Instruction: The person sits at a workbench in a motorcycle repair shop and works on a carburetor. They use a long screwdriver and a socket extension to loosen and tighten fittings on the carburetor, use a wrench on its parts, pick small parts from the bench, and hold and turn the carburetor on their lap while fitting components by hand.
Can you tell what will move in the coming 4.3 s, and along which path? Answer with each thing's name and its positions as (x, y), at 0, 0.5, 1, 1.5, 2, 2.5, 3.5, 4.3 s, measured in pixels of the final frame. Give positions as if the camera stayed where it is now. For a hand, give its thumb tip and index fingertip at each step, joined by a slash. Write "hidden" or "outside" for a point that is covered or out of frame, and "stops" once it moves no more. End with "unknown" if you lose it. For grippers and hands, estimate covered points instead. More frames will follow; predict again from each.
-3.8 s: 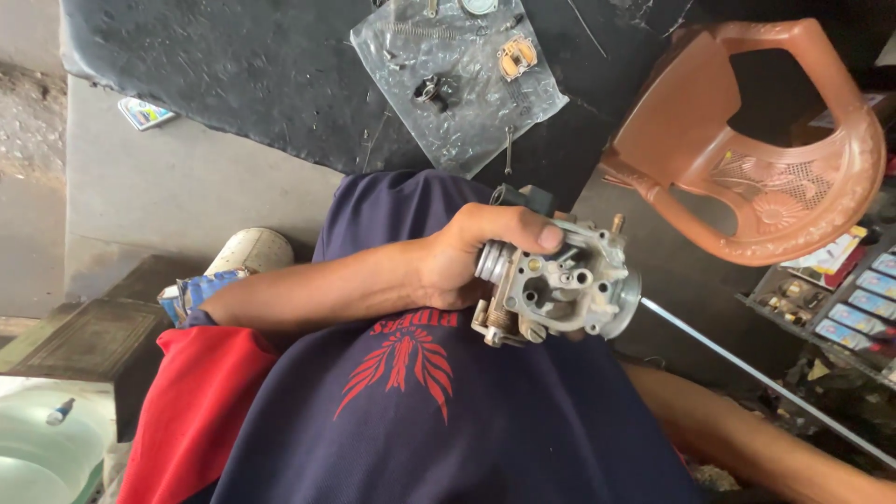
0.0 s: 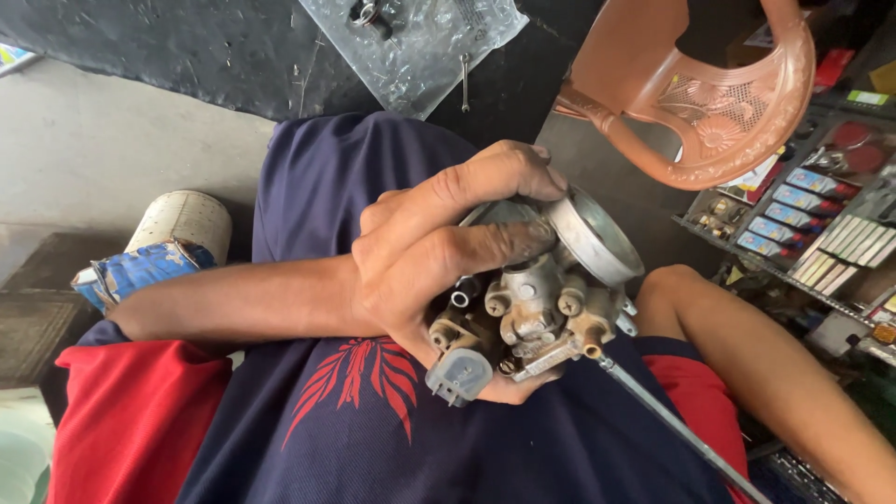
left hand: (566, 352)/(531, 229) (534, 311)/(487, 193) (397, 226)/(342, 154) (399, 230)/(367, 156) (400, 227)/(372, 160) (402, 225)/(373, 156) (475, 144)/(542, 184) (509, 251)/(528, 211)

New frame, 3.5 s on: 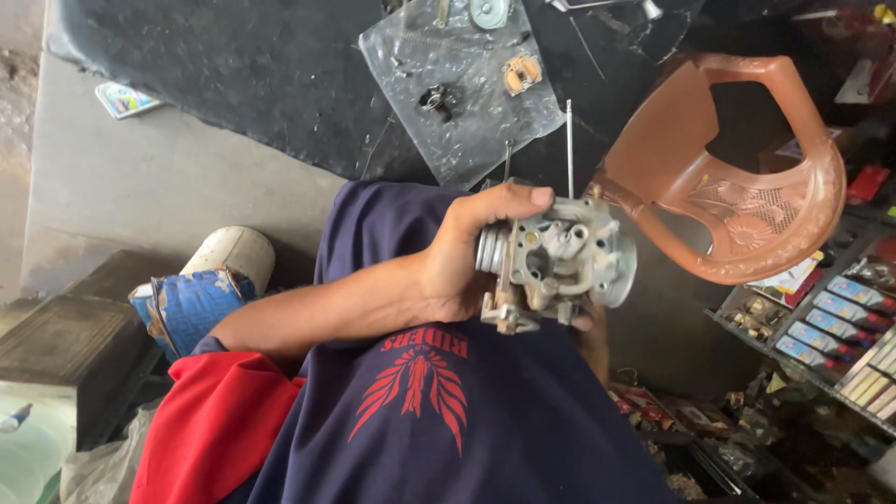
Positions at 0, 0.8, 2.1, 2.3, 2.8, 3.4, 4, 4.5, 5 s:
left hand: (537, 190)/(588, 228) (563, 274)/(576, 249) (512, 134)/(580, 167) (523, 129)/(579, 166) (545, 151)/(591, 170) (549, 171)/(560, 159) (558, 239)/(566, 145) (528, 191)/(565, 149) (552, 218)/(573, 148)
right hand: (582, 296)/(579, 281) (575, 314)/(575, 293) (566, 216)/(571, 184) (576, 218)/(581, 182) (570, 291)/(624, 207) (591, 221)/(594, 179) (574, 240)/(614, 186) (584, 230)/(617, 225) (589, 228)/(635, 211)

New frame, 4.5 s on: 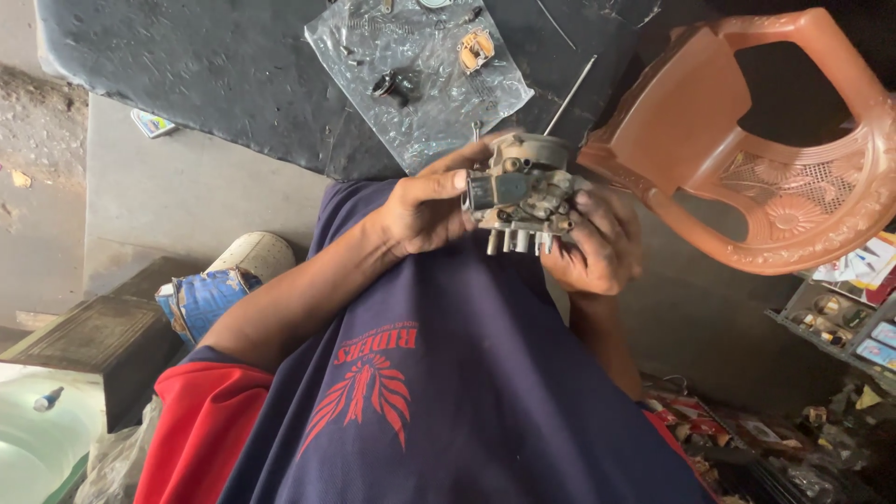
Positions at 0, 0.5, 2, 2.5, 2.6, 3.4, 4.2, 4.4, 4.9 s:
left hand: (461, 182)/(518, 136) (484, 208)/(520, 134) (488, 217)/(480, 111) (498, 205)/(478, 110) (509, 197)/(476, 109) (491, 206)/(480, 111) (495, 128)/(478, 111) (492, 134)/(481, 115) (481, 198)/(491, 123)
right hand: (542, 219)/(574, 211) (549, 217)/(590, 195) (576, 224)/(575, 201) (571, 191)/(539, 191) (577, 185)/(544, 180) (504, 202)/(571, 109) (510, 204)/(583, 118) (513, 203)/(591, 120) (526, 221)/(599, 125)

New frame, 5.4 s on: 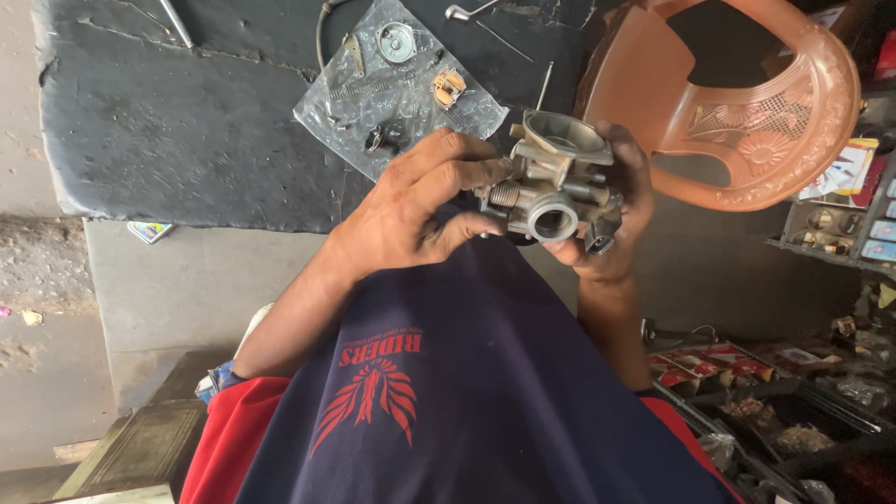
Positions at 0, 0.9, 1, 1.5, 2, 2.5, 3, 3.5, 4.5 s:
left hand: (504, 240)/(503, 165) (486, 276)/(481, 205) (485, 278)/(481, 207) (484, 277)/(481, 213) (486, 239)/(485, 159) (515, 251)/(507, 137) (524, 248)/(480, 119) (490, 217)/(423, 114) (472, 212)/(421, 122)
right hand: (556, 249)/(616, 138) (555, 284)/(609, 148) (555, 289)/(608, 153) (556, 300)/(614, 162) (577, 210)/(553, 166) (585, 189)/(538, 148) (548, 171)/(501, 146) (571, 172)/(533, 172) (516, 170)/(517, 160)

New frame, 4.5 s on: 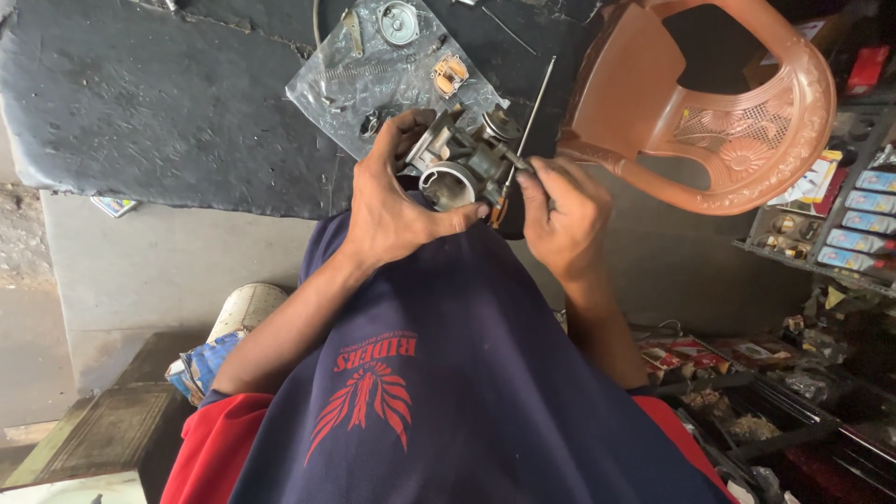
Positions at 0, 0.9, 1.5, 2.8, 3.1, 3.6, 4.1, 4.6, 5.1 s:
left hand: (476, 211)/(429, 115) (454, 240)/(406, 151) (454, 235)/(406, 149) (456, 231)/(406, 148) (457, 230)/(408, 149) (462, 235)/(410, 148) (480, 238)/(433, 148) (498, 246)/(441, 149) (508, 237)/(436, 153)
right hand: (523, 170)/(524, 160) (491, 169)/(486, 210) (492, 181)/(490, 171) (492, 163)/(487, 199) (481, 179)/(484, 173) (500, 167)/(486, 205) (518, 181)/(519, 167) (528, 172)/(518, 206) (529, 175)/(533, 172)

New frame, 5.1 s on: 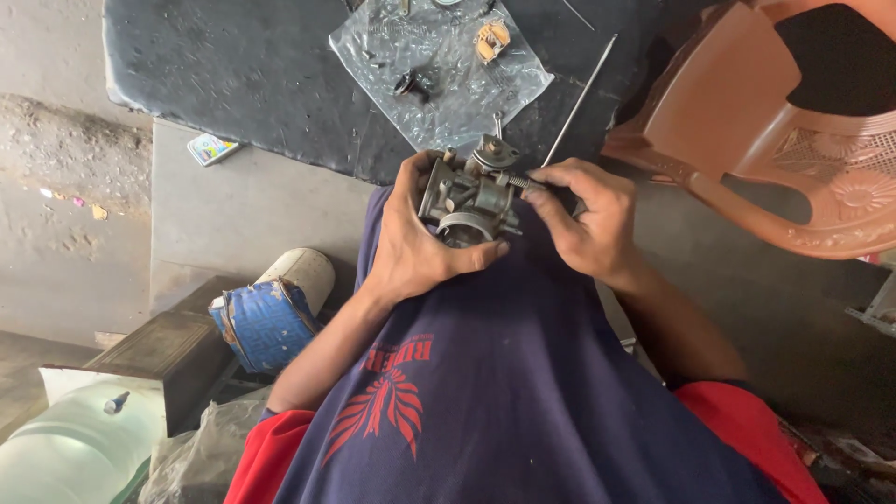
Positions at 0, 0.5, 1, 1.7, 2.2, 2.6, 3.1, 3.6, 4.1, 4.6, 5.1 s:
left hand: (500, 249)/(444, 154) (503, 247)/(449, 154) (504, 249)/(450, 151) (493, 278)/(476, 167) (514, 257)/(462, 137) (526, 245)/(449, 128) (524, 252)/(448, 142) (515, 278)/(444, 151) (526, 292)/(456, 166) (517, 288)/(451, 165) (495, 242)/(416, 118)
right hand: (539, 189)/(545, 187) (524, 186)/(533, 167) (535, 190)/(531, 190) (536, 210)/(505, 168) (540, 176)/(520, 142) (553, 179)/(536, 137) (542, 184)/(529, 146) (554, 236)/(538, 167) (554, 233)/(548, 177) (544, 230)/(545, 179) (583, 176)/(557, 175)

